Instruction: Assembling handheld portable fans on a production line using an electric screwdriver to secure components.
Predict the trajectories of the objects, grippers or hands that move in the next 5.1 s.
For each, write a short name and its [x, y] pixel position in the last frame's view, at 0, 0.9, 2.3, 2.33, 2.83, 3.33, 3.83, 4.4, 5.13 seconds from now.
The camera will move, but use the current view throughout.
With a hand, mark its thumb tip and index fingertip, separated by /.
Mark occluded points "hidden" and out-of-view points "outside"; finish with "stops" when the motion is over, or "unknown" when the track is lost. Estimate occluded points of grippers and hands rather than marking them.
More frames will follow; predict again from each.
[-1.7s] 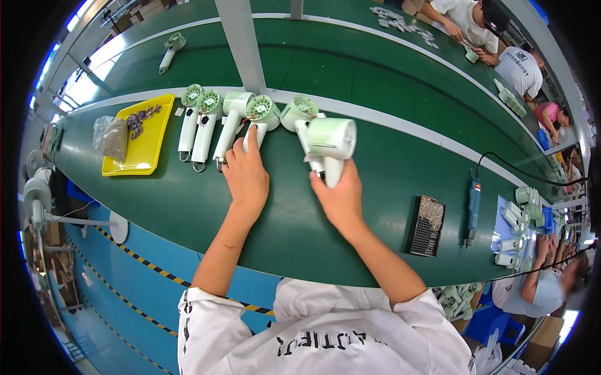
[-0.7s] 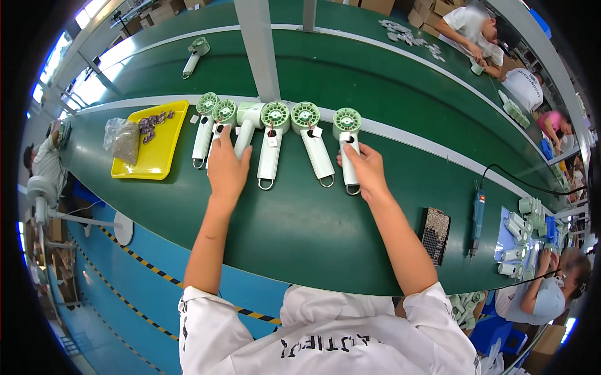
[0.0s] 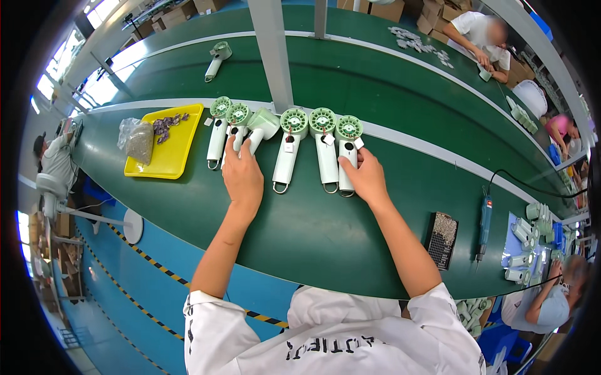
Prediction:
mint green handheld fan: [348, 150] [324, 147] stops
mint green handheld fan: hidden hidden [419, 295] [421, 293] [427, 293] [443, 285] [434, 317] [423, 324] [430, 330]
mint green handheld fan: hidden hidden hidden hidden [436, 310] [430, 307] [436, 327] [423, 335] [428, 343]
mint green handheld fan: hidden hidden hidden hidden hidden hidden hidden [419, 297] [454, 305]
left hand: [250, 155]/[247, 141] [254, 154]/[245, 132] [423, 298]/[424, 287] [424, 296]/[425, 287] [439, 282]/[435, 282] [447, 284]/[445, 279] [425, 307]/[438, 298] [412, 293]/[417, 290] [445, 308]/[449, 304]
right hand: [343, 157]/[351, 150] [324, 241]/[353, 200] [419, 302]/[420, 301] [420, 302]/[421, 302] [433, 309]/[430, 307] [431, 303]/[429, 301] [437, 319]/[434, 316] [423, 326]/[421, 326] [430, 331]/[430, 333]

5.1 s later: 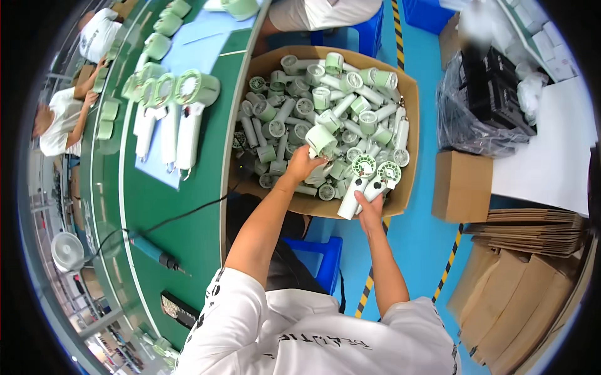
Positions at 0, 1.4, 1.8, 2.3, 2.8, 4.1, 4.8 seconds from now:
mint green handheld fan: [356, 186] outside outside outside outside hidden hidden
mint green handheld fan: [379, 184] outside outside [203, 374] outside hidden hidden
mint green handheld fan: [319, 143] outside outside outside stops
left hand: [323, 161]/[319, 151] outside outside outside outside [229, 352]/[227, 348] [298, 172]/[300, 171]
right hand: [353, 192]/[365, 177] outside/[208, 371] outside/[204, 373] outside/[207, 369] outside/[204, 372] [329, 279]/[330, 269] [283, 116]/[273, 103]

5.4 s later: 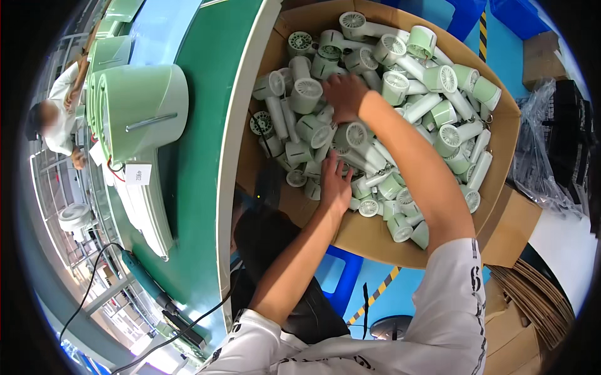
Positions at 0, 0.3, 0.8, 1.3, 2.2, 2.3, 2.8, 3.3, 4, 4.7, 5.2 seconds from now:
mint green handheld fan: hidden hidden hidden [337, 147] [370, 163] [386, 169] [505, 325] [183, 353] [193, 339] [196, 360] outside
mint green handheld fan: hidden hidden hidden hidden hidden hidden hidden [181, 353] [178, 335] [182, 352] [170, 331]
mint green handheld fan: hidden hidden [312, 154] [318, 162] [338, 181] [350, 185] [394, 345] [200, 368] [189, 363] [195, 366] [195, 366]
left hand: [331, 155]/[328, 151] [334, 147]/[332, 149] [325, 170]/[338, 166] [362, 179]/[357, 180] [357, 182]/[359, 177] [368, 191]/[363, 181] [388, 371]/[367, 337] [200, 359]/[192, 354] [189, 351]/[187, 364] [193, 355]/[174, 358] outside
right hand: [338, 117]/[324, 86] [330, 133]/[332, 89] [324, 168]/[343, 137] [329, 170]/[347, 136] [356, 180]/[371, 148] [366, 188]/[384, 156] [415, 344]/[457, 305] [192, 361]/[180, 343] [193, 346]/[183, 328] [194, 354]/[181, 343] [182, 330]/[187, 325]

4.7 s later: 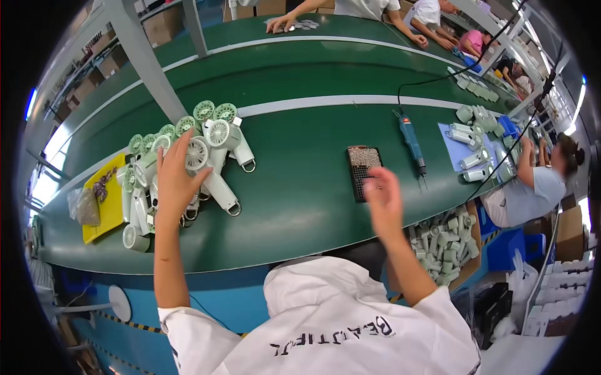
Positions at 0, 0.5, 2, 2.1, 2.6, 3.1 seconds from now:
mint green handheld fan: [210, 175] [210, 189] [295, 157] stops
mint green handheld fan: [219, 145] [254, 125] [323, 157] stops
left hand: [209, 167]/[196, 128] [201, 182]/[175, 146] [294, 271]/[301, 263] [293, 291]/[293, 281] [280, 309]/[281, 302] [287, 288]/[291, 277]
right hand: [365, 189]/[371, 170] [237, 143]/[239, 150] [350, 209]/[347, 195] [355, 238]/[348, 233] [343, 260]/[338, 260] [349, 248]/[341, 249]

